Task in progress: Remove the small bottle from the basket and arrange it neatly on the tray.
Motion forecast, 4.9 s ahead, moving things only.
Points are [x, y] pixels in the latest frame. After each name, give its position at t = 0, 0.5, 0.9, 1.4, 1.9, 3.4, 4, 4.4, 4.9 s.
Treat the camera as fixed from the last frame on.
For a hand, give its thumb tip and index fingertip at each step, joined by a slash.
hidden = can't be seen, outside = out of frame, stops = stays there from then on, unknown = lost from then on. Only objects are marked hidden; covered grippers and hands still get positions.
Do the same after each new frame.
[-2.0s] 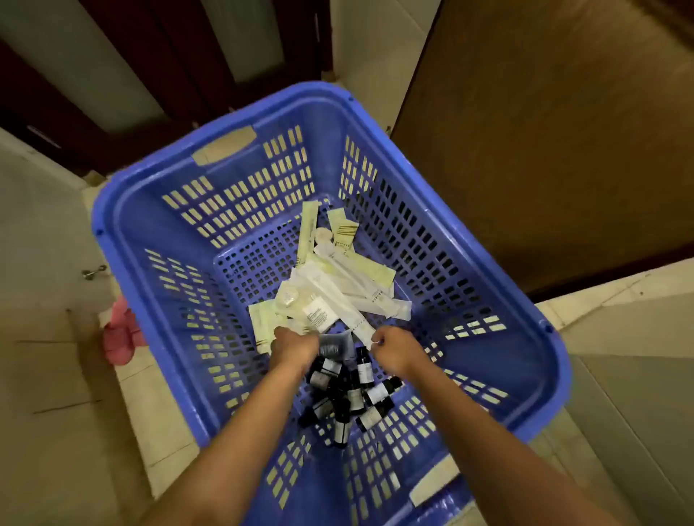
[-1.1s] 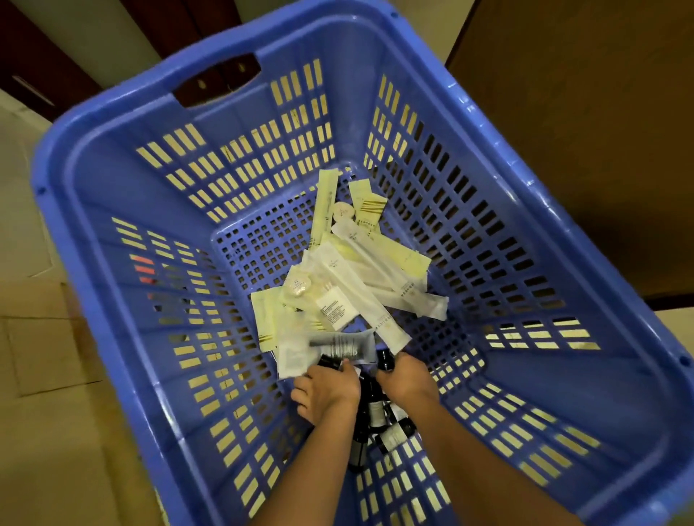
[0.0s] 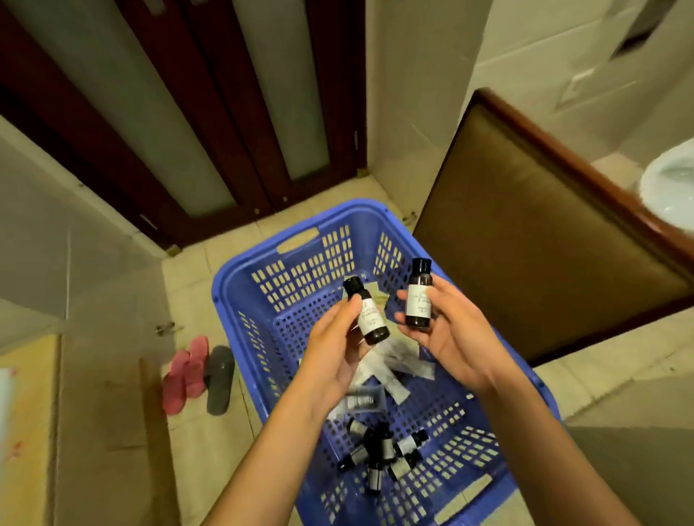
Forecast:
small dark bottle with white label: [368, 312] [443, 264] hidden hidden hidden hidden hidden hidden hidden
small dark bottle with white label: [419, 295] [628, 333] hidden hidden hidden hidden hidden hidden hidden
left hand: [362, 299]/[373, 298] [431, 226]/[474, 241] unknown
right hand: [423, 285]/[410, 273] [560, 345]/[598, 216] unknown

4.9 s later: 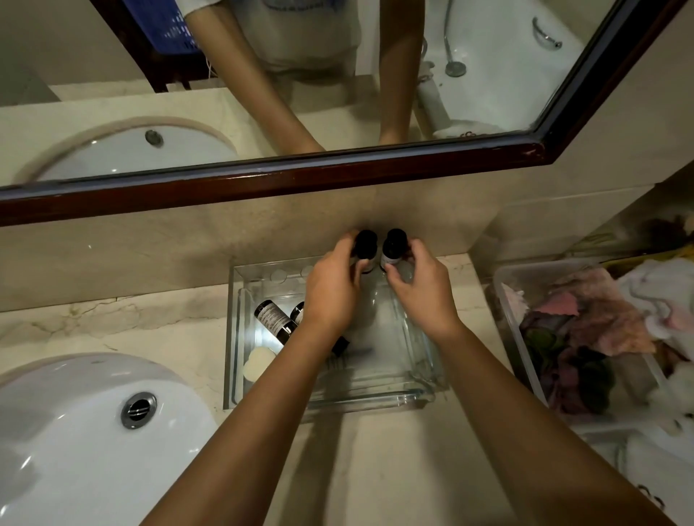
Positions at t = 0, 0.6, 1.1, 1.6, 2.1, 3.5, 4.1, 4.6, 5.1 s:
small dark bottle with beige label: [275, 322] [275, 322] [275, 322] [288, 332] [301, 327] [247, 262] stops
small dark bottle with beige label: [301, 316] [301, 316] [301, 316] [298, 338] [310, 313] [262, 262] [264, 263] [268, 262] [270, 261]
left hand: [363, 256]/[360, 230] [365, 260]/[362, 233] [265, 318]/[269, 295] [294, 348]/[280, 289] [275, 335]/[296, 305] [250, 272]/[240, 256] [257, 275]/[240, 260] [256, 278]/[243, 261] [254, 291]/[239, 273]
right hand: [386, 262]/[393, 244] [386, 262]/[394, 244] [347, 333]/[355, 314] [321, 337]/[327, 303] [325, 308]/[337, 287] [265, 277]/[283, 260] [268, 275]/[285, 258] [269, 275]/[287, 253] [382, 291]/[394, 284]

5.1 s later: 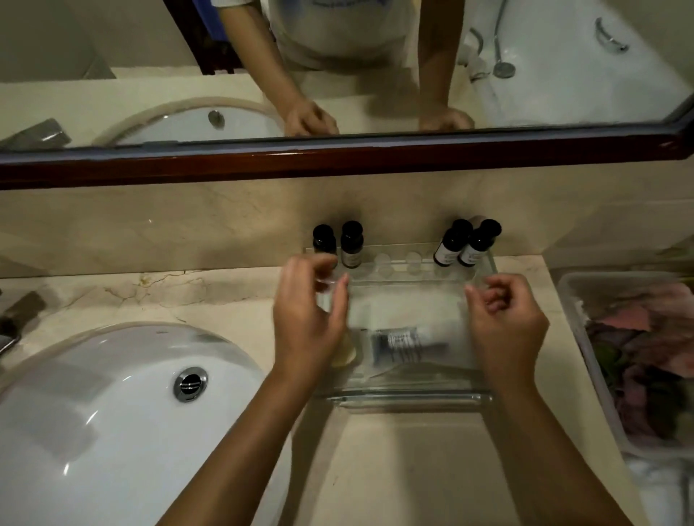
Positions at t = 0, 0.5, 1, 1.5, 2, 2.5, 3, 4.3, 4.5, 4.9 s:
small dark bottle with white label: [452, 243] [453, 241] [406, 248] [386, 247] [386, 239] stops
small dark bottle with white label: [478, 243] [479, 242] [432, 253] [409, 248] [408, 245] [429, 245] [421, 242] [423, 237] stops
left hand: [347, 271]/[335, 251] [453, 255]/[437, 231] [405, 259]/[394, 253] [382, 283]/[370, 238] [390, 287]/[375, 237] [372, 270]/[374, 239] [385, 291]/[389, 287] [342, 244]/[305, 202] [343, 260]/[303, 227] [342, 260]/[320, 247]
right hand: [467, 284]/[481, 278] [461, 257]/[471, 236] [412, 267]/[410, 245] [380, 264]/[383, 245] [381, 259]/[385, 241] [406, 262]/[413, 245] [405, 262]/[417, 236] [419, 267]/[442, 242] [377, 271]/[379, 266] [348, 231]/[361, 212]

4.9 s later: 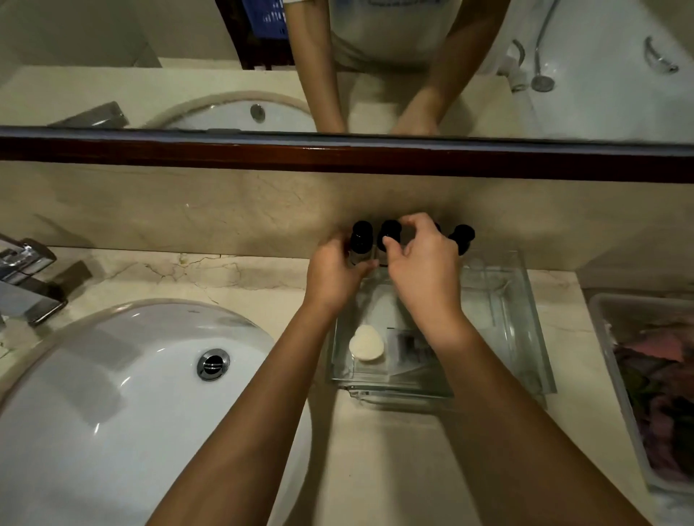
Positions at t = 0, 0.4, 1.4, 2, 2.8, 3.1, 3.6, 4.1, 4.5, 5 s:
left hand: [376, 257]/[355, 243] [374, 257]/[356, 246] [363, 262]/[350, 239] [353, 271]/[337, 242] outside unknown
right hand: [387, 229]/[400, 212] [383, 230]/[397, 216] [387, 228]/[402, 222] [401, 240]/[425, 219] [319, 420]/[332, 402] outside unknown

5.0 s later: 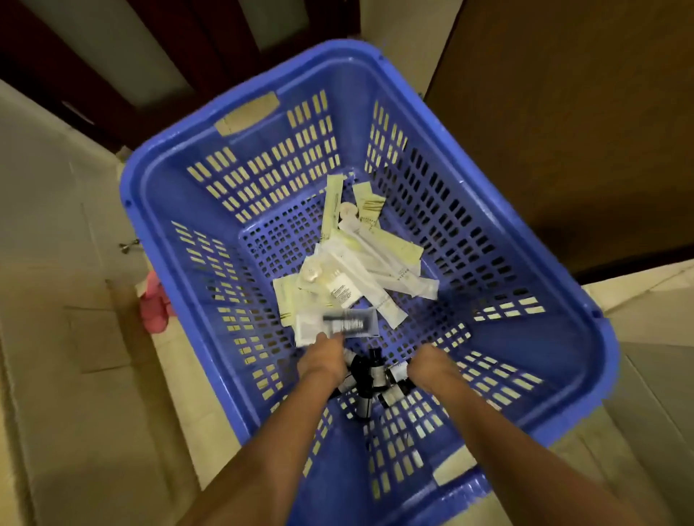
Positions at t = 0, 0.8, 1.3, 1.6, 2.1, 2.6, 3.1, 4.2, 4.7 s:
small dark bottle with beige label: [354, 361] [354, 362] [351, 304] [395, 243] hidden hidden hidden hidden hidden
small dark bottle with beige label: [377, 371] [376, 367] [398, 292] [570, 152] hidden hidden hidden hidden hidden
left hand: [334, 360]/[338, 338] [331, 362]/[335, 339] [357, 299]/[349, 311] [387, 251]/[433, 230] unknown
right hand: [415, 365]/[419, 368] [369, 363]/[382, 364] [401, 283]/[409, 300] [563, 147]/[574, 145] unknown

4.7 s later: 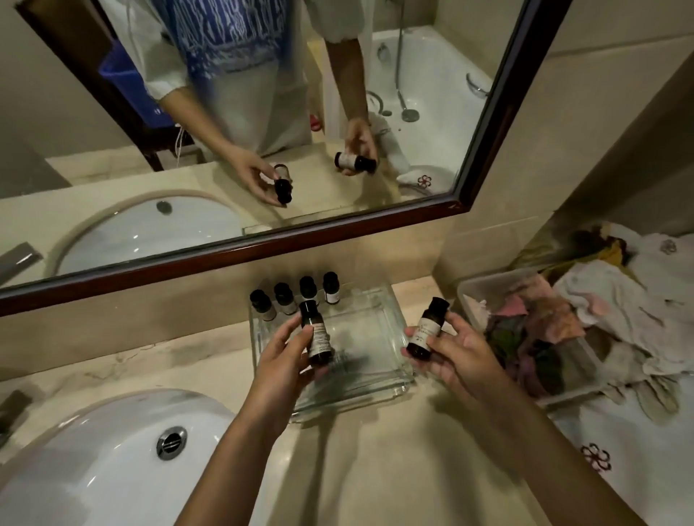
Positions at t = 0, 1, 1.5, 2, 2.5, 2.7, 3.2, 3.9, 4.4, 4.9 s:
small dark bottle with beige label: [316, 334] [367, 311] [362, 295] [358, 282] stops
small dark bottle with beige label: [427, 330] [410, 290] [384, 281] [378, 277] [375, 278] [375, 278] hidden hidden hidden [372, 273]
left hand: [310, 325]/[312, 312] [377, 314]/[363, 300] [368, 300]/[357, 286] [363, 292]/[354, 277] [364, 302]/[353, 274] [364, 328]/[364, 306] [358, 326]/[355, 296] [361, 322]/[354, 292] [362, 321]/[357, 294] [364, 321]/[359, 297]
right hand: [417, 338]/[422, 310] [397, 299]/[405, 280] [376, 291]/[378, 278] [372, 289]/[374, 270] [376, 283]/[375, 254] [363, 273]/[357, 251] [351, 283]/[350, 267] [344, 275]/[356, 261] [359, 272]/[354, 258] [354, 273]/[351, 258]

